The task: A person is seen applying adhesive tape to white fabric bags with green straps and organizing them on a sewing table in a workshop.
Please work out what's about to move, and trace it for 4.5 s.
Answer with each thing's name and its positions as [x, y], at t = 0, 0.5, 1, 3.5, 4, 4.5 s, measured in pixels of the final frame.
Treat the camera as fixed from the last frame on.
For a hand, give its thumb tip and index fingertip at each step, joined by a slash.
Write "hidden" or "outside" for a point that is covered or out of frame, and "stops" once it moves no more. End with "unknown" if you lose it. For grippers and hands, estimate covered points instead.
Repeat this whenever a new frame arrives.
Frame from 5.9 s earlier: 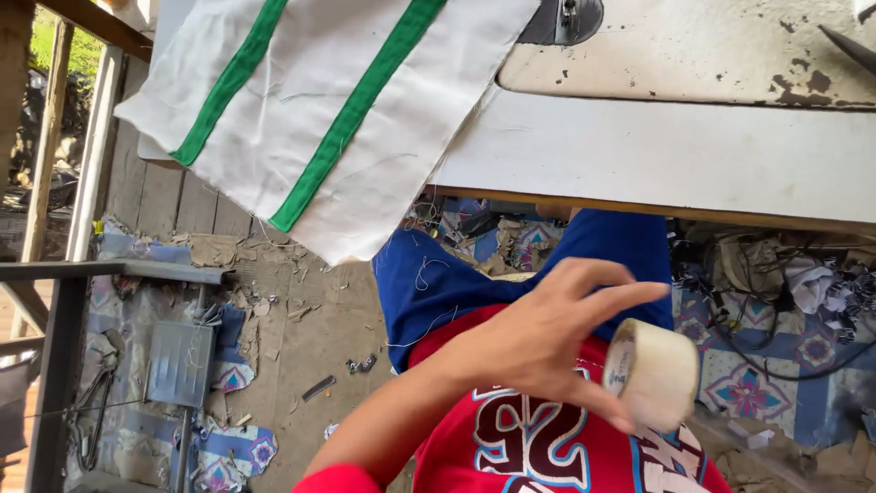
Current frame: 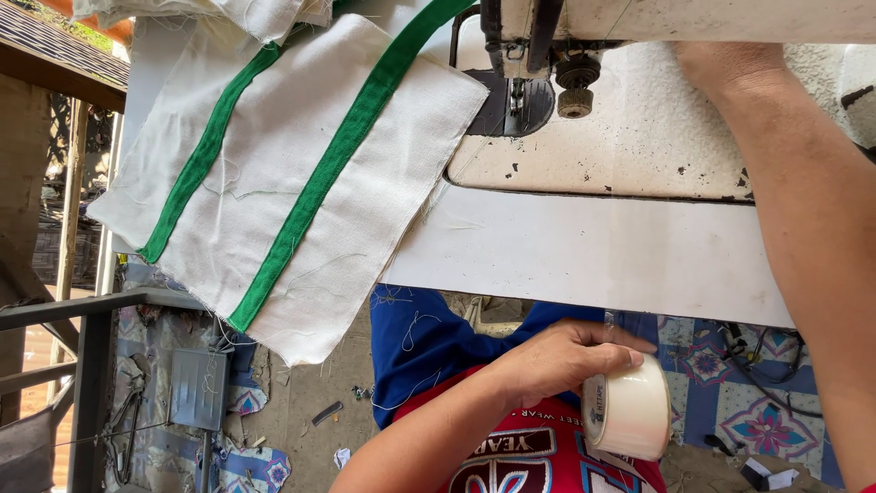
roll of clear tape: [627, 407] [619, 398] [601, 366] [589, 405] [577, 427] [575, 435]
black tailor scissors: hidden hidden hidden [744, 329] [788, 264] [851, 169]
left hand: [634, 355]/[652, 355] [623, 347]/[638, 345] [627, 325]/[622, 321] [610, 409]/[610, 361] [600, 428]/[603, 390] [600, 393]/[610, 402]

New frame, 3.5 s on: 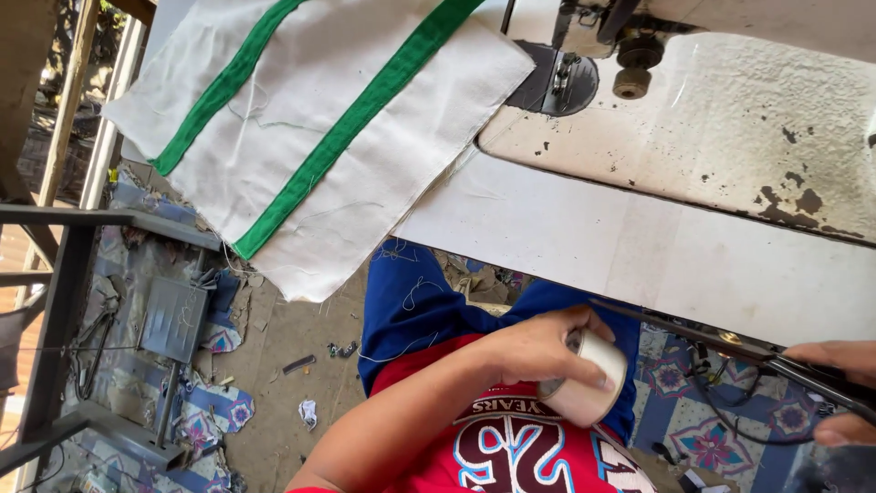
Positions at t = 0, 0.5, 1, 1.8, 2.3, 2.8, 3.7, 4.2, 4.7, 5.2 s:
roll of clear tape: [584, 379] [570, 399] [564, 404] [542, 349] [558, 328] [623, 341] outside hidden hidden hidden
white fabric bag with green strap: [315, 123] [315, 123] [315, 123] [315, 123] [315, 123] [315, 123] [315, 123] [324, 89] [419, 193] [415, 172]
black tailor scissors: [732, 342] [788, 283] [870, 196] stops
left hand: [607, 383]/[610, 344] [594, 400]/[601, 367] [600, 368]/[606, 380] [537, 359]/[553, 327] [542, 325]/[553, 292] [623, 328]/[620, 326] [719, 446]/[810, 311] [429, 157]/[420, 102] [434, 157]/[429, 103] [409, 188]/[412, 114]

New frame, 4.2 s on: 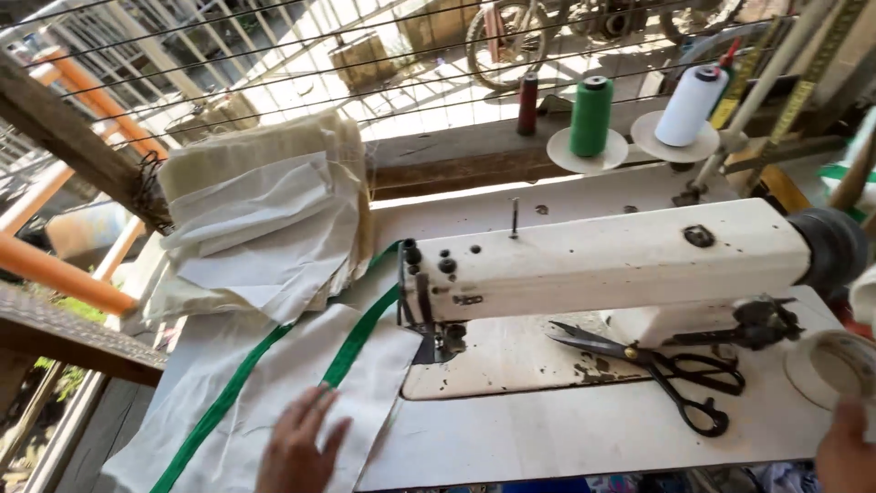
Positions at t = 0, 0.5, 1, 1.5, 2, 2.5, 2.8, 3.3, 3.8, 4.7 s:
white fabric bag with green strap: [274, 404] [349, 460] [342, 444] [293, 457] [276, 431] [277, 442] [282, 432] [292, 429] outside outside
left hand: [356, 426]/[342, 392] [355, 427]/[346, 393] [343, 456]/[337, 402] [294, 455]/[276, 402] [265, 400]/[246, 369] [306, 421]/[289, 377] [350, 451]/[345, 402] [244, 404]/[205, 385] outside outside

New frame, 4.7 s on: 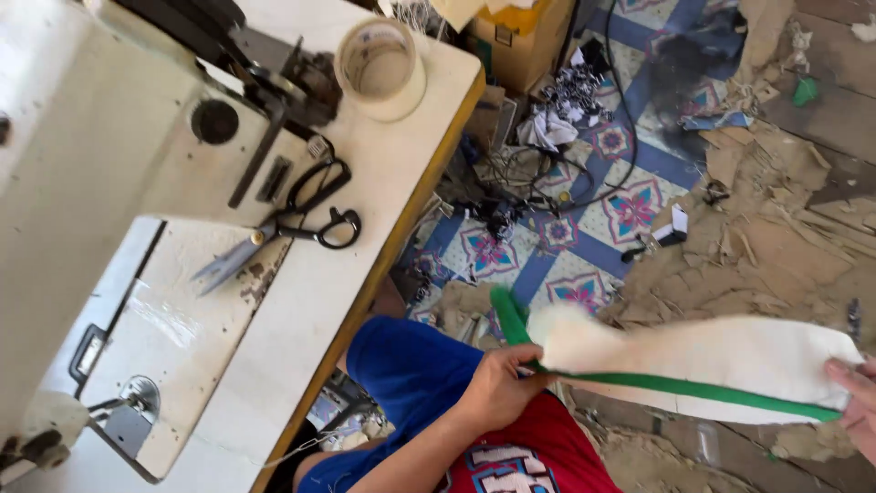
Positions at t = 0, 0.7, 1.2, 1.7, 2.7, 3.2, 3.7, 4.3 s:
white fabric bag with green strap: [691, 367] [581, 190] [543, 162] [512, 139] [533, 118] [520, 110] [496, 93] [579, 150]
open cardboard box: [520, 44] hidden hidden [601, 10] [531, 242] [531, 242] [531, 242] [628, 253]
left hand: [552, 374]/[557, 365] [505, 168]/[531, 162] unknown
right hand: [830, 363]/[843, 376] [680, 213]/[681, 206] outside [591, 73]/[590, 98] [557, 339]/[564, 341] unknown

